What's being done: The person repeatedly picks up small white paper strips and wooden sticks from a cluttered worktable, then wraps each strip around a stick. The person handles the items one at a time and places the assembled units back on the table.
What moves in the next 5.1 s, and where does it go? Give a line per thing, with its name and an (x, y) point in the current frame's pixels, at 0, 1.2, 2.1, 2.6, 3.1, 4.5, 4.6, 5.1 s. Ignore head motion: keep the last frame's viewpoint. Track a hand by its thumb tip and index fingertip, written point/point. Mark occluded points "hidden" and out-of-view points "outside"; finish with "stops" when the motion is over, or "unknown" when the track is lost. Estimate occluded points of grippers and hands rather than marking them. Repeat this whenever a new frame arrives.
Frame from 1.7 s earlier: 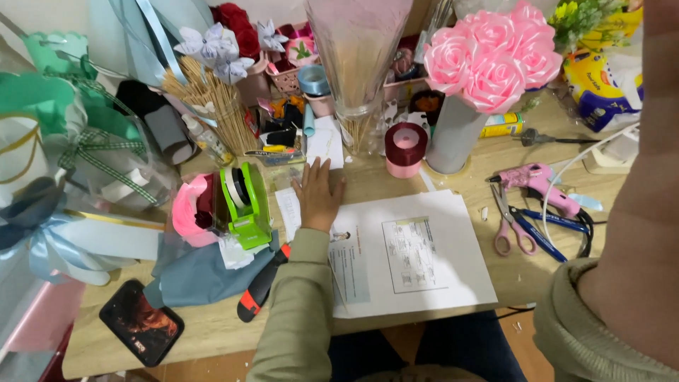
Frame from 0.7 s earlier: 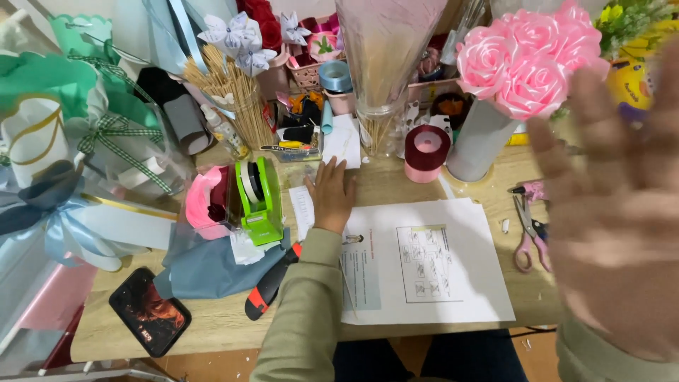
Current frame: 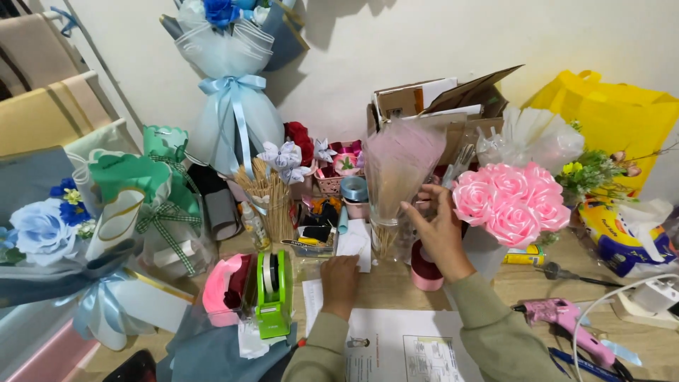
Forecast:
white paper strip: (354, 244) (354, 244) (358, 265) (408, 307) (430, 276) (428, 289) (425, 296) (417, 319)
wooden stick with clear sleeve: hidden hidden (437, 311) (434, 333) (407, 359) (412, 364) (412, 364) (407, 370)
left hand: (357, 267)/(357, 257) (349, 262)/(351, 273) (355, 290)/(355, 291) (400, 318)/(404, 316) (401, 326)/(399, 318) (411, 337)/(401, 310) (410, 335)/(399, 311) (405, 329)/(399, 309)
right hand: (401, 205)/(422, 187) (411, 191)/(417, 191) (445, 299)/(452, 276) (441, 320)/(441, 296) (452, 278)/(454, 270) (449, 285)/(450, 282) (446, 288)/(446, 285) (429, 313)/(424, 290)

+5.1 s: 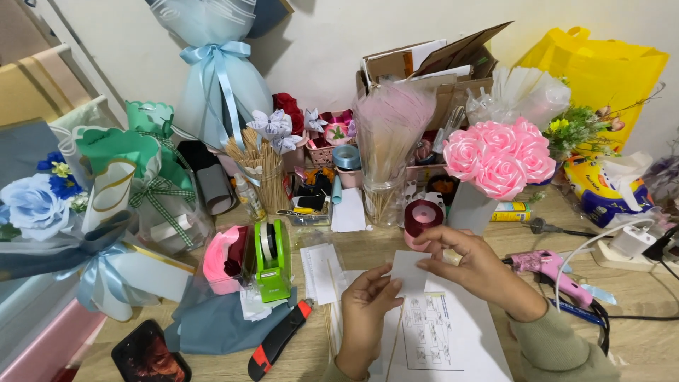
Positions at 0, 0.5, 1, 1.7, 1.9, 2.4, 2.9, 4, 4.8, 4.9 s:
white paper strip: (410, 274) (400, 305) (397, 313) (398, 320) (394, 323) (328, 270) (312, 275) stops
wooden stick with clear sleeve: (401, 318) (403, 309) (403, 315) (401, 321) (396, 321) (332, 286) hidden hidden hidden hidden
white paper strip: (348, 211) (348, 211) (348, 211) (348, 211) (348, 211) (348, 211) (348, 211) (348, 209) (338, 218) (336, 228)
wooden stick with clear sleeve: hidden hidden hidden hidden hidden hidden hidden (404, 170) (431, 164) (435, 198)
left hand: (398, 283)/(392, 266) (396, 281)/(390, 268) (399, 285)/(393, 272) (405, 306)/(392, 271) (391, 309)/(382, 280) (319, 264)/(306, 236) (351, 243)/(349, 247) (359, 231)/(355, 232) (322, 224)/(321, 221) (319, 236)/(311, 234)
right hand: (419, 265)/(414, 245) (410, 284)/(408, 281) (408, 294)/(411, 292) (411, 289)/(409, 293) (419, 275)/(420, 233) (437, 314)/(430, 292) (450, 298)/(444, 281) (410, 157)/(416, 151) (459, 147)/(457, 146) (473, 168)/(469, 166)

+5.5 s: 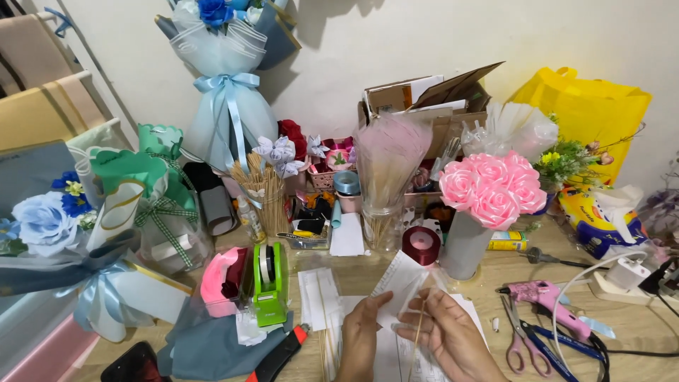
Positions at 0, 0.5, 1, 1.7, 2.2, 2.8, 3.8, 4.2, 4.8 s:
white paper strip: (399, 284) (400, 285) (392, 276) (398, 287) (439, 274) (421, 276) (408, 295) (405, 302) (402, 321)
wooden stick with clear sleeve: (419, 324) (407, 329) (405, 339) (399, 345) (398, 342) (400, 347) stops
left hand: (369, 299)/(392, 294) (391, 310)/(394, 302) (378, 287)/(383, 287) (383, 302)/(386, 302) (381, 303)/(383, 305) (387, 307)/(390, 306) (388, 302)/(394, 296) stops
right hand: (431, 298)/(419, 296) (427, 309)/(410, 293) (406, 334)/(404, 318) (413, 328)/(410, 316) (461, 272)/(458, 255) (443, 264)/(439, 251) (417, 275)/(403, 259) (408, 284)/(395, 267) (404, 300)/(395, 290)

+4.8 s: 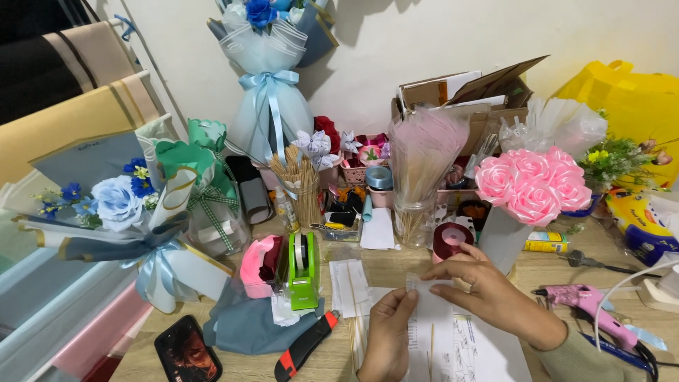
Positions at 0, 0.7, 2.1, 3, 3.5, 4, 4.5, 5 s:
white paper strip: (430, 313) (435, 325) (352, 272) (340, 271) stops
wooden stick with clear sleeve: (432, 340) (436, 340) (356, 294) hidden hidden hidden hidden hidden
wooden stick with clear sleeve: hidden hidden hidden hidden (436, 189) (447, 170) (476, 290) (451, 292)
left hand: (414, 292)/(419, 292) (408, 289)/(420, 288) (350, 281)/(330, 249) (384, 254)/(387, 238) (382, 252)/(380, 248) (377, 248)/(377, 249) (356, 256)/(375, 253) (378, 238)/(378, 238)
right hand: (433, 291)/(424, 282) (431, 304)/(422, 297) (476, 297)/(466, 288) (432, 179)/(460, 158) (446, 174)/(449, 174) (475, 155)/(480, 155) (488, 268)/(494, 242) (454, 292)/(452, 269)

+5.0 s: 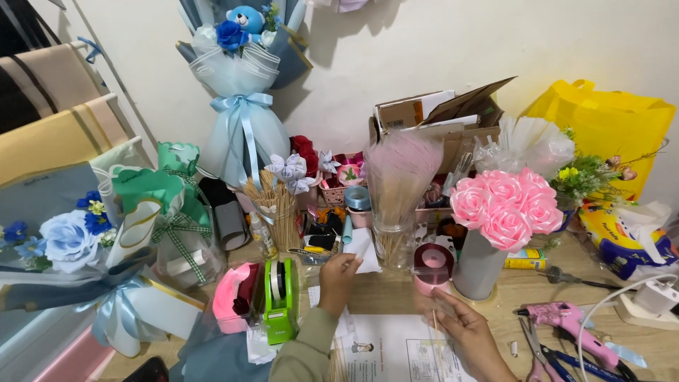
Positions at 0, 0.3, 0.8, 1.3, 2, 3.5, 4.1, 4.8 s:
white paper strip: (360, 249) (375, 267) (418, 306) (428, 315) (455, 299) (415, 323) (415, 339) (411, 356)
wooden stick with clear sleeve: (434, 313) (417, 325) (427, 357) (420, 366) (417, 370) (412, 369) stops
left hand: (360, 259)/(360, 259) (361, 287)/(358, 296) (383, 312)/(383, 300) (418, 335)/(412, 309) (418, 329)/(418, 320) (412, 326)/(415, 317) stops
right hand: (437, 313)/(434, 289) (426, 316)/(419, 297) (428, 316)/(430, 322) (438, 326)/(437, 329) (463, 312)/(464, 314) (429, 297)/(420, 287) (427, 317)/(417, 306) (422, 324)/(413, 322)

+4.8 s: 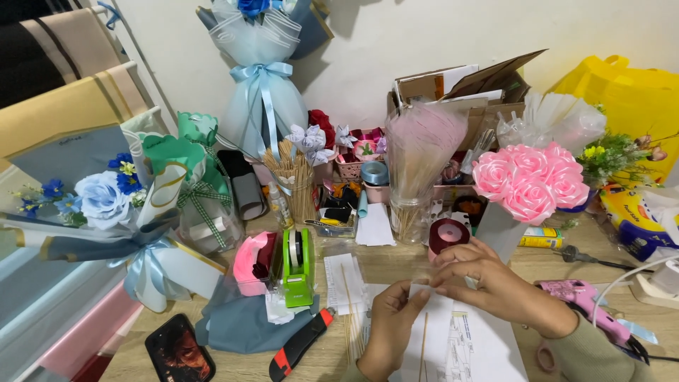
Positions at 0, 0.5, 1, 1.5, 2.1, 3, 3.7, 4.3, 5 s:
white paper strip: (429, 322) (430, 329) (430, 330) (426, 330) (350, 265) (329, 268) stops
wooden stick with clear sleeve: (424, 334) (426, 340) (426, 340) (421, 339) (352, 283) hidden hidden hidden hidden
wooden stick with clear sleeve: hidden hidden hidden hidden hidden hidden (433, 178) (424, 178) (482, 275)
left hand: (428, 290)/(432, 284) (430, 294)/(432, 284) (429, 294)/(433, 286) (425, 313)/(419, 285) (348, 273)/(325, 242) (365, 254)/(366, 246) (363, 258)/(365, 247) (366, 257)/(370, 248) (368, 254)/(378, 253)
right hand: (440, 292)/(431, 290) (435, 299)/(436, 292) (437, 304)/(437, 295) (437, 301)/(436, 303) (452, 288)/(444, 281) (433, 174)/(451, 160) (442, 162)/(452, 159) (441, 145)/(446, 153) (503, 240)/(507, 231)

